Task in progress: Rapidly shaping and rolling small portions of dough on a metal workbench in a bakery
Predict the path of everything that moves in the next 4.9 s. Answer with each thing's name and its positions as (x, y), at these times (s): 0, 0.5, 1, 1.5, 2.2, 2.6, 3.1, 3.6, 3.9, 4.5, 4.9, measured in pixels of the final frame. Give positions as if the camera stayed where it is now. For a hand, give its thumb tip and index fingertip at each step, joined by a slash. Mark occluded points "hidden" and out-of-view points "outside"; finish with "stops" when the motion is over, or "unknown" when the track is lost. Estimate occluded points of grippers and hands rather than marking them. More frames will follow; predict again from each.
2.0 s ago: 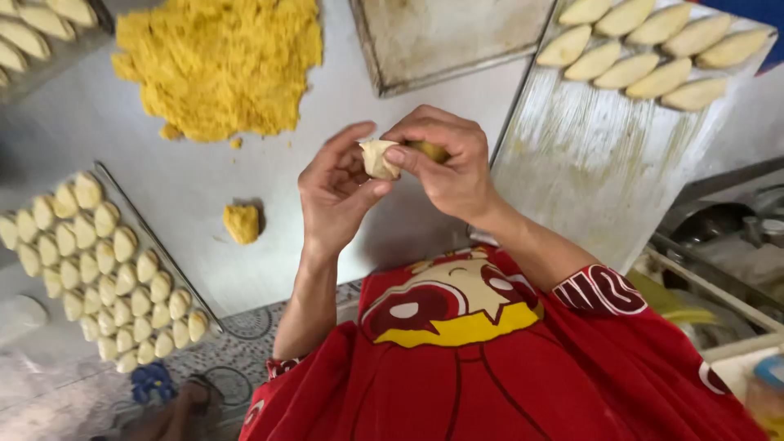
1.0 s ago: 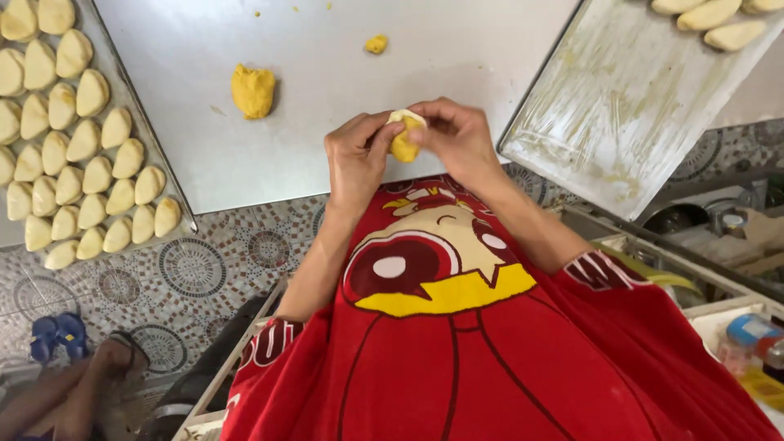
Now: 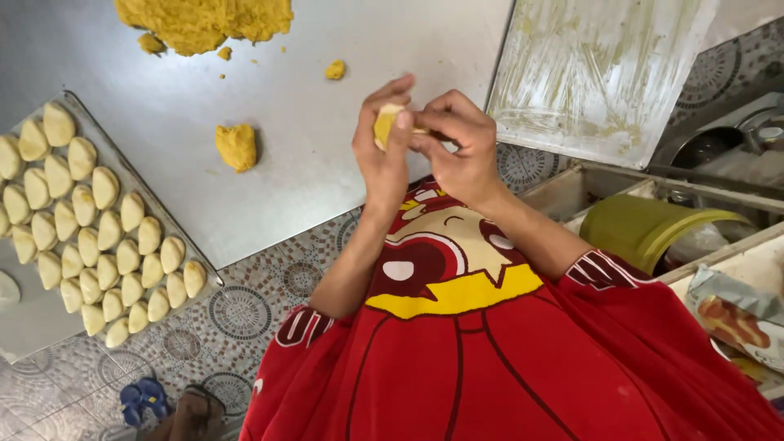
pale dough pastry: (392, 126) (450, 161) (432, 144) (422, 135) (437, 141) (560, 25) outside outside stops
large lump of yellow filling: (235, 146) (235, 146) (235, 146) (235, 146) (235, 146) (235, 146) (235, 146) (253, 131) (250, 111) (255, 128) (279, 125)
ball of yellow filling: (385, 127) (445, 167) hidden hidden hidden hidden hidden hidden hidden hidden hidden
small piece of yellow filling: (334, 70) (334, 70) (334, 70) (334, 70) (334, 70) (334, 70) (334, 70) (334, 70) (339, 68) (396, 156) (328, 125)
left hand: (406, 115)/(409, 99) (496, 198)/(480, 103) (414, 181)/(344, 129) (457, 174)/(408, 116) (408, 200)/(395, 178) (405, 190)/(387, 173) (362, 225)/(348, 208) (285, 149)/(252, 110) (266, 92)/(254, 104) (311, 121)/(274, 85) (308, 138)/(293, 110)
right hand: (402, 132)/(407, 116) (449, 159)/(457, 145) (382, 125)/(379, 72) (403, 114)/(386, 85) (437, 155)/(427, 119) (544, 38)/(565, 8) outside (378, 53)/(370, 13) (362, 70)/(342, 71) (404, 150)/(395, 148) (308, 136)/(311, 113)

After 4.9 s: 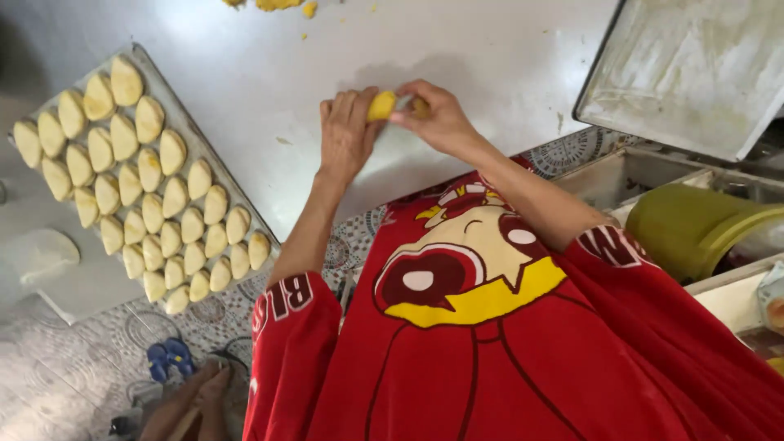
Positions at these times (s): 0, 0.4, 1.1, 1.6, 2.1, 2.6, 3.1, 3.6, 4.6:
large lump of yellow filling: (377, 107) (432, 87) (415, 43) stops
small piece of yellow filling: (418, 108) (464, 65) outside outside outside outside outside outside (483, 115)
left hand: (389, 119)/(377, 89) (449, 95)/(436, 79) outside outside outside outside outside unknown
right hand: (390, 118)/(395, 93) (439, 79)/(443, 65) outside outside outside outside outside outside (470, 137)/(482, 91)

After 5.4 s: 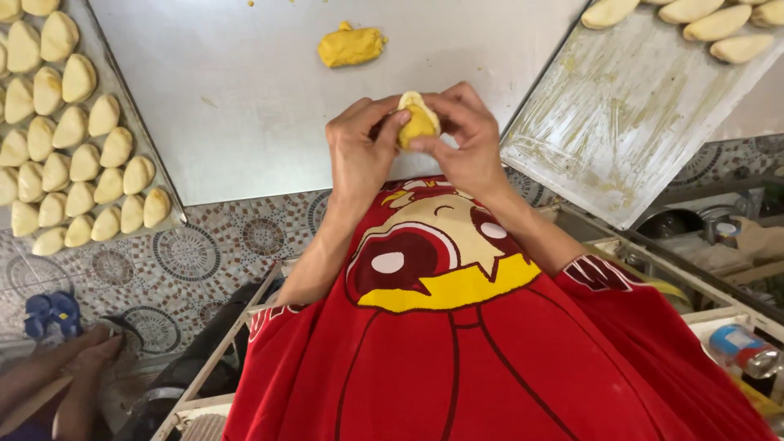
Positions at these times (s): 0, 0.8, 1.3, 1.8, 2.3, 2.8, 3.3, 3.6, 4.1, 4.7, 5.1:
pale dough pastry: (416, 115) (403, 106) (419, 111) (431, 115) (439, 118) (447, 125) (605, 75) (626, 27) (627, 30) (627, 34) (628, 37)
large lump of yellow filling: (350, 47) (350, 47) (350, 47) (350, 47) (350, 47) (350, 47) (366, 36) (371, 44) (378, 56) (391, 99) (419, 78)
small piece of yellow filling: (416, 127) (395, 108) hidden hidden hidden hidden hidden hidden hidden hidden hidden
left hand: (403, 115)/(403, 98) (409, 86)/(430, 84) (466, 113)/(468, 98) (385, 182)/(332, 115) (458, 207)/(429, 164) (363, 102)/(342, 76) (409, 18)/(367, 14) (396, 57)/(366, 78) (409, 15)/outside (395, 118)/(394, 89) (434, 76)/(443, 48)
right hand: (407, 140)/(417, 101) (412, 124)/(420, 100) (453, 112)/(462, 100) (364, 112)/(377, 62) (457, 123)/(444, 122) (442, 130)/(445, 96) (601, 84)/(628, 75) (624, 33)/(656, 14) (575, 135)/(584, 131) (391, 107)/(406, 75) (425, 77)/(431, 56)

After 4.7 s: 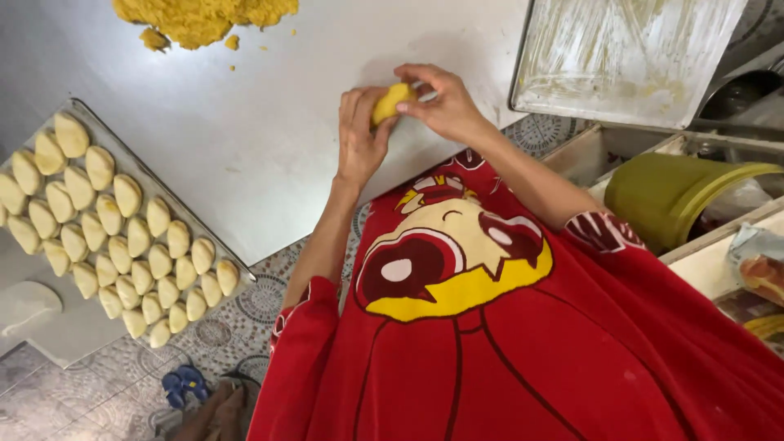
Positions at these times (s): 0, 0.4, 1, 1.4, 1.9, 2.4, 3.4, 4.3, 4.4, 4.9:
pale dough pastry: hidden hidden hidden outside outside (353, 164) (475, 110) (401, 162) (400, 178) (382, 166)
large lump of yellow filling: (390, 103) (409, 70) (386, 47) (371, 31) stops
ball of yellow filling: hidden (429, 43) outside outside (555, 13) (398, 137) (434, 129) (388, 147) (387, 164) hidden
left hand: (401, 120)/(389, 94) (423, 65)/(422, 35) outside outside outside (368, 139)/(371, 143) (419, 134)/(413, 106) (383, 122)/(421, 113) (405, 140)/(415, 120) (419, 146)/(389, 102)
right hand: (393, 111)/(396, 75) (414, 69)/(412, 46) outside outside (512, 21)/outside (376, 154)/(380, 130) (429, 130)/(422, 104) (408, 155)/(401, 135) (414, 153)/(414, 132) (381, 141)/(372, 104)

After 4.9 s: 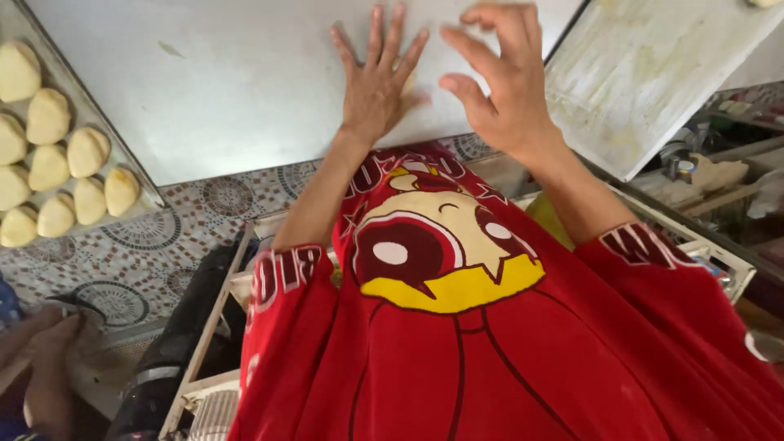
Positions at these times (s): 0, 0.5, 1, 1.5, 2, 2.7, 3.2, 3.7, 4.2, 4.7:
pale dough pastry: (436, 100) (408, 92) (390, 86) (395, 87) (399, 90) (593, 43) outside outside stops
large lump of yellow filling: outside outside outside outside outside outside outside (454, 26) outside outside
ball of yellow filling: hidden hidden hidden hidden hidden hidden hidden (515, 2) (647, 72) (638, 68)
left hand: (424, 101)/(416, 35) (357, 168)/(279, 102) (428, 174)/(389, 121) (430, 176)/(400, 131) (275, 146)/(242, 118) (421, 4)/outside outside (488, 20)/outside outside outside
right hand: (433, 82)/(435, 29) (314, 101)/(312, 30) (402, 84)/(397, 84) (410, 143)/(396, 86) (400, 150)/(380, 98) (576, 56)/(598, 32) outside (484, 14)/outside (643, 51)/(641, 57) (632, 53)/(627, 52)

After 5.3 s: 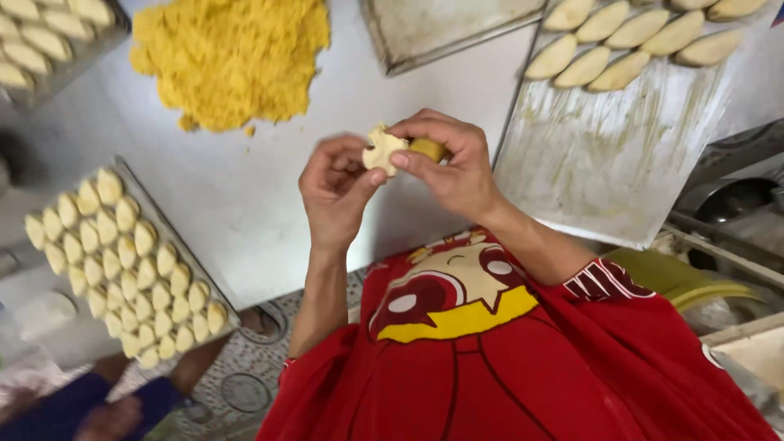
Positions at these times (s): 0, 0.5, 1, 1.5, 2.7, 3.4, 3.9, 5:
pale dough pastry: (383, 151) (341, 222) (345, 235) (351, 232) (408, 203) (412, 208) hidden (645, 77)
large lump of yellow filling: (354, 151) (354, 151) (354, 151) (354, 151) (354, 151) (354, 151) (354, 151) (384, 215)
ball of yellow filling: (426, 151) (364, 217) (353, 256) (353, 241) hidden hidden hidden hidden
left hand: (381, 170)/(361, 142) (337, 222)/(340, 218) (344, 242)/(335, 231) (338, 241)/(332, 227) (443, 227)/(393, 176) (429, 240)/(383, 200) (434, 282)/(427, 272) (400, 226)/(386, 200)
right hand: (389, 156)/(389, 136) (363, 230)/(358, 198) (345, 244)/(344, 228) (348, 244)/(345, 218) (401, 213)/(406, 193) (387, 189)/(377, 175) (365, 223)/(366, 183) (642, 83)/(671, 54)

